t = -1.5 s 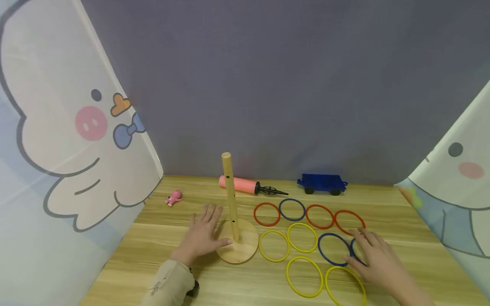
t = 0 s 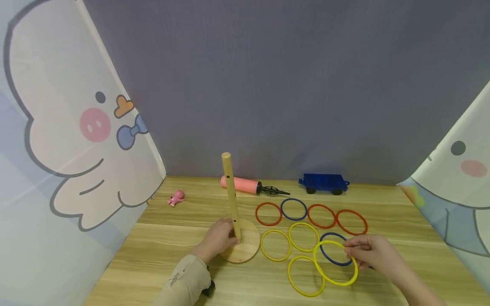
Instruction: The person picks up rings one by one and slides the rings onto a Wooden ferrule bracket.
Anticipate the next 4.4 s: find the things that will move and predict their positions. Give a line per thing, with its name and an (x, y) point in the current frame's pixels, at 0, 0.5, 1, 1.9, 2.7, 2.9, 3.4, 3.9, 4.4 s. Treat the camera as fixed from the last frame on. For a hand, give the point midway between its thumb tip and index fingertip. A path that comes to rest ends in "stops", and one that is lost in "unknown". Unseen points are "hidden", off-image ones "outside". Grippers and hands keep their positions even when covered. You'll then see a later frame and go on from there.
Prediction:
yellow plastic ring: (335, 263) (308, 241) (282, 220) (241, 162) (245, 196) (244, 201) (244, 221) (242, 240) (237, 241)
right hand: (349, 255) (321, 231) (296, 208) (259, 152) (258, 189) (257, 195) (256, 216) (254, 235) (259, 238)

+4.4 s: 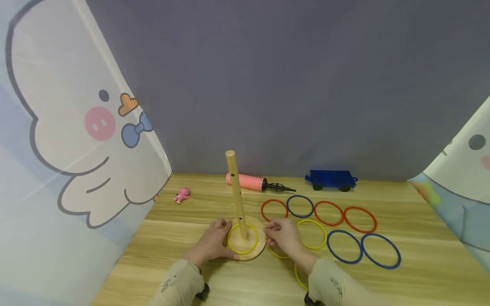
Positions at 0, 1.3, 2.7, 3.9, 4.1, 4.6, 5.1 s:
yellow plastic ring: (313, 275) (315, 277) (269, 227) (238, 166) (240, 170) (244, 198) (246, 226)
right hand: (265, 236) (332, 276) (284, 219) (257, 157) (258, 161) (258, 193) (259, 223)

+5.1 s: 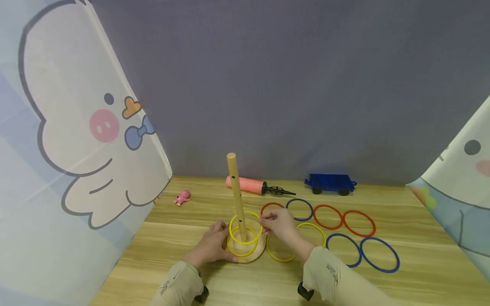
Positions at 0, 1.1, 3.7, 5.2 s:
yellow plastic ring: (246, 228) (245, 239) stops
blue plastic ring: (380, 254) (380, 254) (367, 257) (272, 242)
right hand: (258, 224) (270, 234) (391, 263) (287, 235)

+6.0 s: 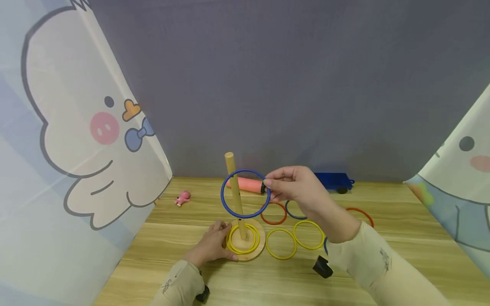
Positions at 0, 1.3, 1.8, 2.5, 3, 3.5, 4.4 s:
blue plastic ring: (246, 194) (244, 206) (246, 234) (242, 239) stops
right hand: (265, 185) (258, 202) (258, 232) (264, 235) (290, 235) (294, 244) (290, 240)

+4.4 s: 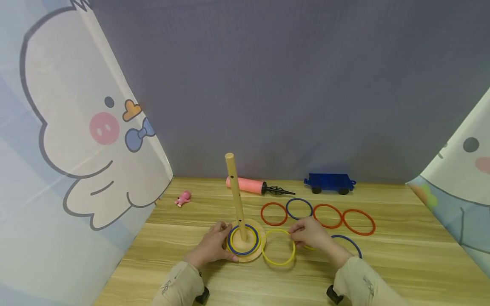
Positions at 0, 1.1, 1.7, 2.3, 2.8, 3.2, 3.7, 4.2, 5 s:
yellow plastic ring: (279, 247) (249, 224) (240, 188) (239, 170) (244, 204) (246, 230) (244, 238) stops
right hand: (290, 242) (261, 213) (258, 177) (257, 163) (258, 199) (257, 227) (259, 236) (294, 239) (360, 261)

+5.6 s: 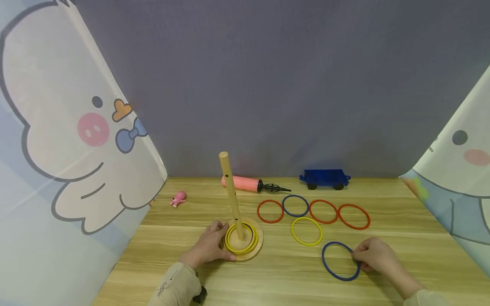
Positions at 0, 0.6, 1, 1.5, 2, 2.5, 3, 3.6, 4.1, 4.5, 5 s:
blue plastic ring: (341, 261) (318, 255) (297, 250) (270, 244) (253, 224) (240, 194) (234, 166) (239, 200) (240, 231) (240, 240) (239, 240)
right hand: (359, 264) (335, 256) (312, 248) (284, 238) (268, 217) (257, 185) (253, 160) (253, 195) (252, 227) (255, 234) (291, 231)

